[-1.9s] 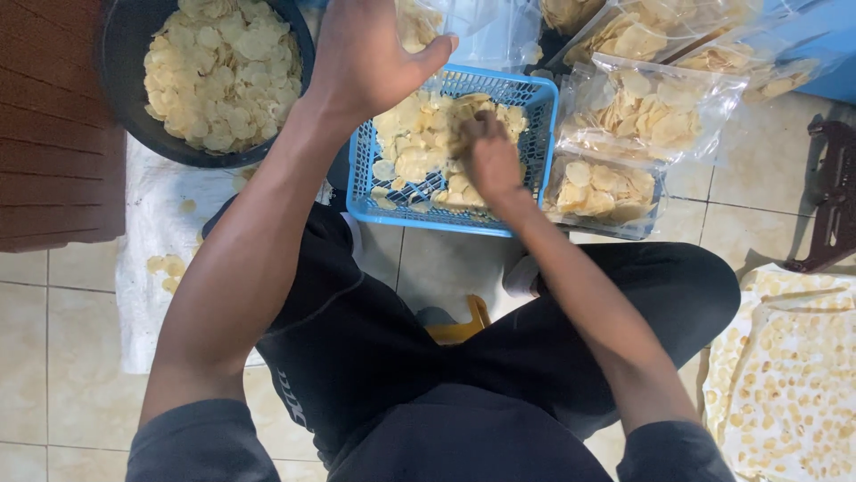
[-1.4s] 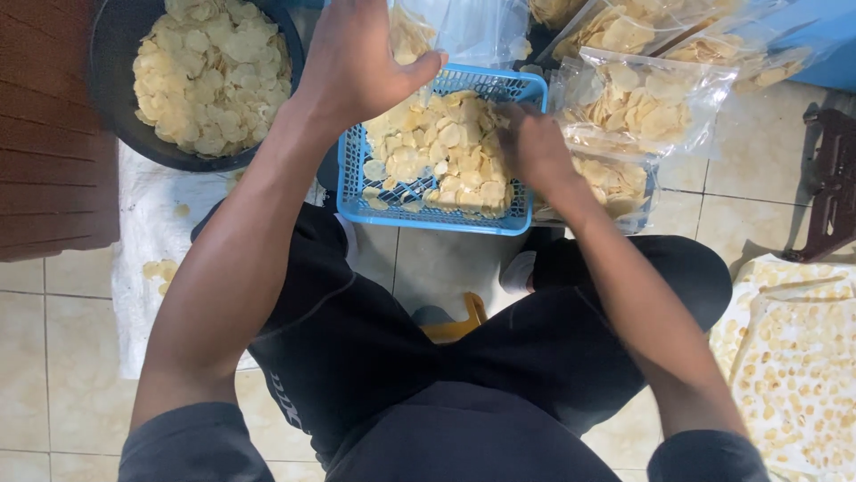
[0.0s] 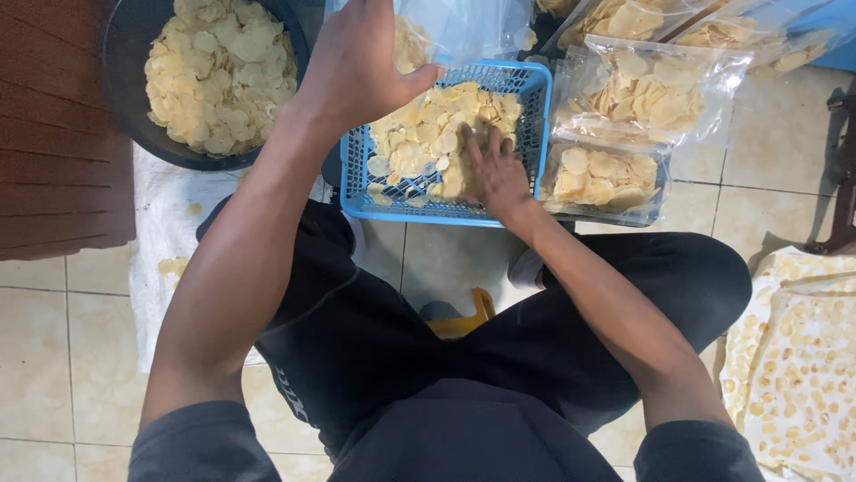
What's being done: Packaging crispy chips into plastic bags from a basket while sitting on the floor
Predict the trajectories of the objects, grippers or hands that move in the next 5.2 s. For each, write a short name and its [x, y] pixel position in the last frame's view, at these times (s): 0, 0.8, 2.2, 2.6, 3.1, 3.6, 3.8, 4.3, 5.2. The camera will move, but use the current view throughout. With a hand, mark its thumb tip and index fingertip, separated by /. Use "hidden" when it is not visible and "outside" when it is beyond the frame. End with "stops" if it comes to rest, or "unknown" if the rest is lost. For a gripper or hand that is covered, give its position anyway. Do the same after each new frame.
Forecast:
clear plastic zip bag with chips: [412, 43] [414, 41] [411, 40] [411, 38] [415, 46] [428, 57] [441, 64] [416, 45] [421, 54]
handful of chips: hidden hidden hidden hidden [472, 119] [546, 10] [489, 21] hidden hidden
left hand: [441, 64]/outside [440, 70]/outside [434, 69]/[389, 26] [434, 69]/[389, 28] [436, 79]/outside [444, 92]/outside [448, 105]/outside [433, 80]/outside [441, 84]/outside
right hand: [464, 187]/[467, 122] [473, 124]/[463, 90] [475, 134]/[477, 133] [460, 166]/[449, 151] [470, 148]/[477, 149] [548, 20]/[561, 33] [500, 23]/[516, 14] [512, 111]/[502, 104] [474, 172]/[479, 172]

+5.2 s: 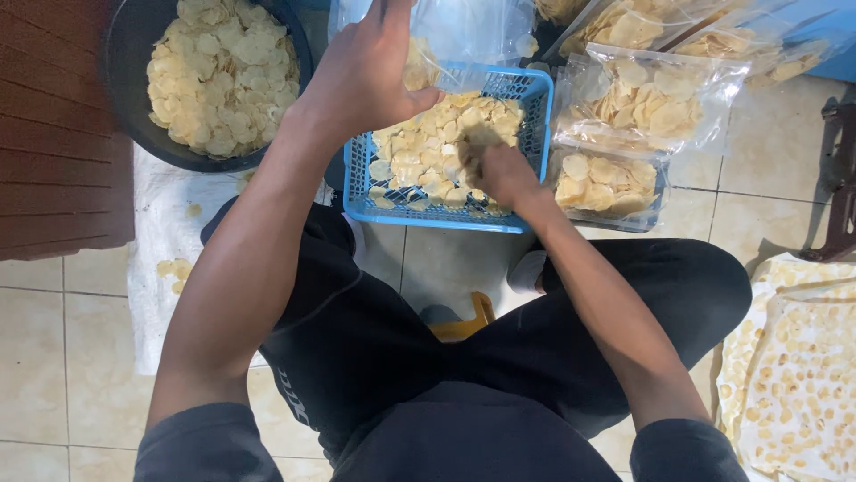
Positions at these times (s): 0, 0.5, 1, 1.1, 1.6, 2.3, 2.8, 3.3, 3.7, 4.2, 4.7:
clear plastic zip bag with chips: [428, 62] [431, 59] [444, 61] [443, 61] [455, 61] [435, 18] [423, 18] [404, 20] [412, 27] [431, 48] [474, 94]
handful of chips: hidden hidden hidden hidden hidden hidden hidden hidden [479, 144] [510, 74] hidden
left hand: [447, 91]/outside [446, 93]/outside [450, 99]/outside [451, 97]/outside [456, 105]/outside [455, 44]/outside [439, 39]/outside [427, 42]/outside [437, 50]/outside [445, 81]/outside [472, 121]/outside
right hand: [477, 177]/[481, 177] [499, 129]/[490, 109] [483, 132]/[485, 124] [488, 124]/[491, 116] [580, 10]/outside [630, 12]/[601, 29] [524, 155]/[516, 148] [474, 153]/[482, 140] [478, 148]/[482, 152] [516, 75]/[520, 81] [524, 45]/[522, 31]

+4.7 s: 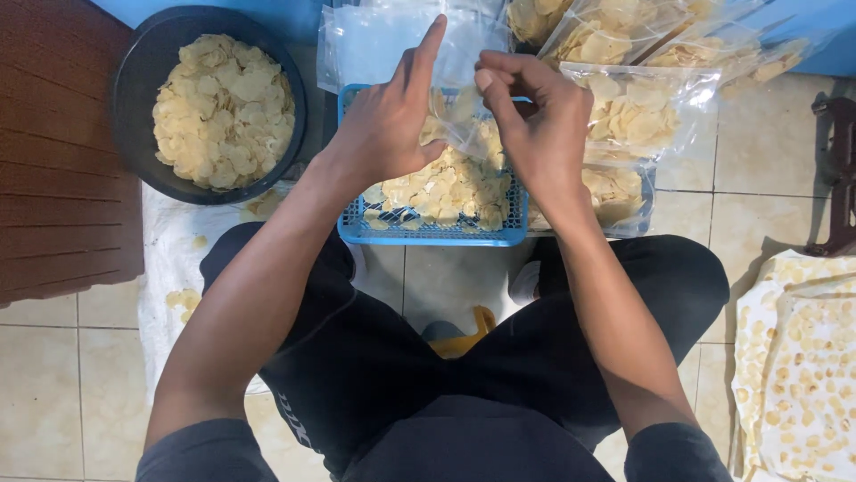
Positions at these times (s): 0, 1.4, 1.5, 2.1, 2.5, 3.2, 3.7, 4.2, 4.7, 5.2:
clear plastic zip bag with chips: [452, 118] [436, 96] [417, 101] [409, 131] [419, 132] [417, 133] [416, 134] [426, 138] stops
left hand: [453, 142]/[439, 34] [447, 131]/[395, 17] [425, 139]/[383, 19] [401, 172]/[393, 56] [404, 180]/[407, 68] [405, 179]/[405, 66] [407, 179]/[408, 68] [413, 179]/[420, 73] [418, 181]/[422, 71] [421, 180]/[423, 69]
right hand: [483, 74]/[482, 61] [473, 118]/[458, 130] [477, 129]/[476, 129] [453, 136]/[452, 122] [463, 134]/[460, 121] [442, 156]/[449, 140] [443, 151]/[447, 135] [472, 144]/[459, 137] [469, 88]/[476, 105] [463, 121]/[440, 91]

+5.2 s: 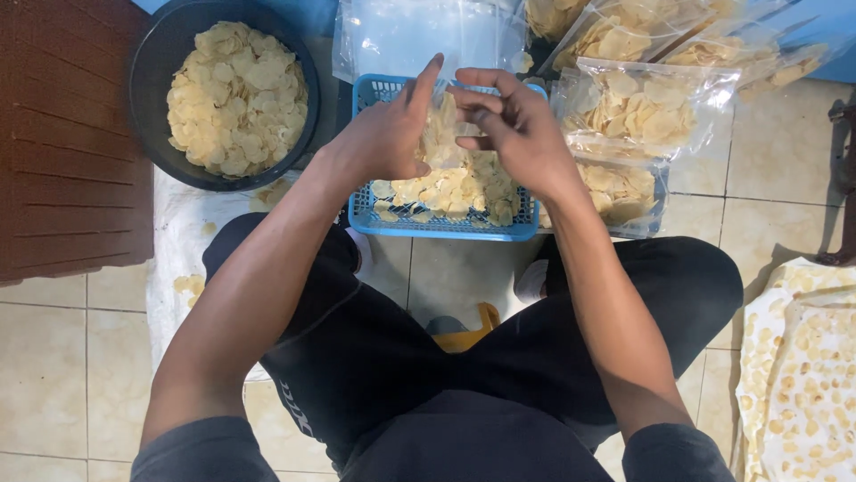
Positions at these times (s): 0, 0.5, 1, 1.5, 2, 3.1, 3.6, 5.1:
clear plastic zip bag with chips: [443, 129] [426, 115] [420, 119] [421, 119] [442, 127] [418, 121] [418, 121] [449, 126]
left hand: [433, 171]/[441, 58] [426, 151]/[415, 33] [442, 153]/[414, 56] [436, 117]/[402, 97] [444, 109]/[430, 107] [419, 95]/[399, 113] [416, 94]/[395, 111] [438, 110]/[422, 129]
right hand: [480, 109]/[459, 78] [515, 156]/[507, 139] [505, 159]/[496, 135] [507, 152]/[497, 143] [501, 98]/[501, 90] [486, 151]/[474, 128] [476, 152]/[483, 157] [461, 98]/[458, 90]

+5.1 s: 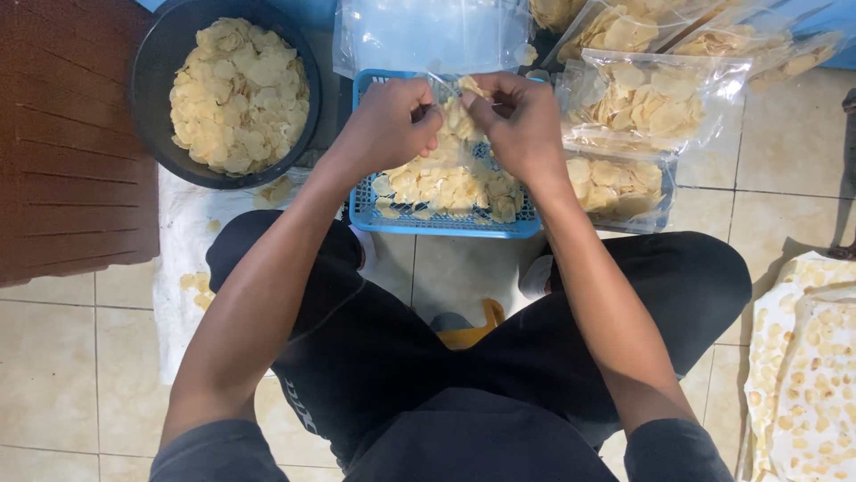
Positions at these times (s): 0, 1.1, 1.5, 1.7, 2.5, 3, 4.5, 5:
clear plastic zip bag with chips: [452, 123] [408, 115] [404, 113] [413, 120] [420, 129] [435, 126] [397, 114] [398, 111]
handful of chips: hidden hidden hidden hidden [487, 149] [502, 91] hidden hidden
left hand: [441, 107]/[424, 127] [396, 74]/[374, 101] [394, 77]/[374, 105] [408, 89]/[395, 117] [417, 98]/[390, 117] [437, 98]/[423, 120] [378, 70]/[357, 101] [388, 71]/[366, 101]
right hand: [463, 94]/[460, 86] [439, 214]/[455, 137] [479, 156]/[472, 130] [487, 167]/[479, 125] [489, 146]/[489, 148] [497, 91]/[501, 90] [423, 191]/[423, 156] [474, 155]/[464, 127]

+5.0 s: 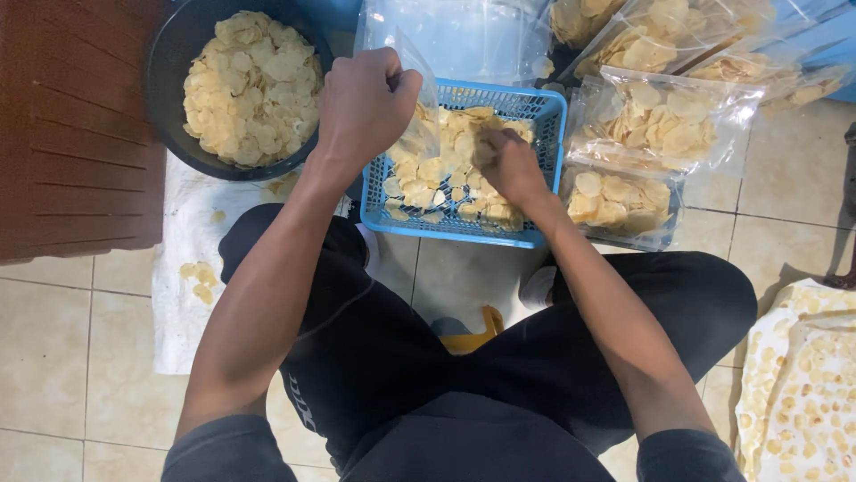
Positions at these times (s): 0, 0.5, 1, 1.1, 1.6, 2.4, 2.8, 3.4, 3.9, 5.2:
clear plastic zip bag with chips: [419, 112] [431, 129] [434, 134] [440, 133] [461, 140] [440, 134] [439, 134] [463, 146] [466, 142] [439, 135]
handful of chips: hidden [481, 157] [499, 127] [497, 101] [485, 101] hidden hidden hidden hidden hidden
handful of chips: hidden hidden hidden hidden hidden hidden [497, 157] [499, 86] [481, 98] hidden
left hand: [412, 72]/[389, 100] [432, 96]/[401, 111] [432, 100]/[412, 122] [441, 101]/[425, 124] [452, 110]/[440, 131] [437, 102]/[418, 124] [436, 102]/[417, 124] [462, 106]/[448, 133] [452, 116]/[448, 135] [432, 105]/[419, 124]
right hand: [488, 160]/[480, 133] [483, 154]/[479, 151] [492, 131]/[495, 120] [495, 107]/[499, 90] [482, 105]/[492, 87] [481, 194]/[492, 173] [497, 161]/[511, 172] [506, 100]/[507, 102] [485, 120]/[503, 120] [507, 174]/[500, 141]

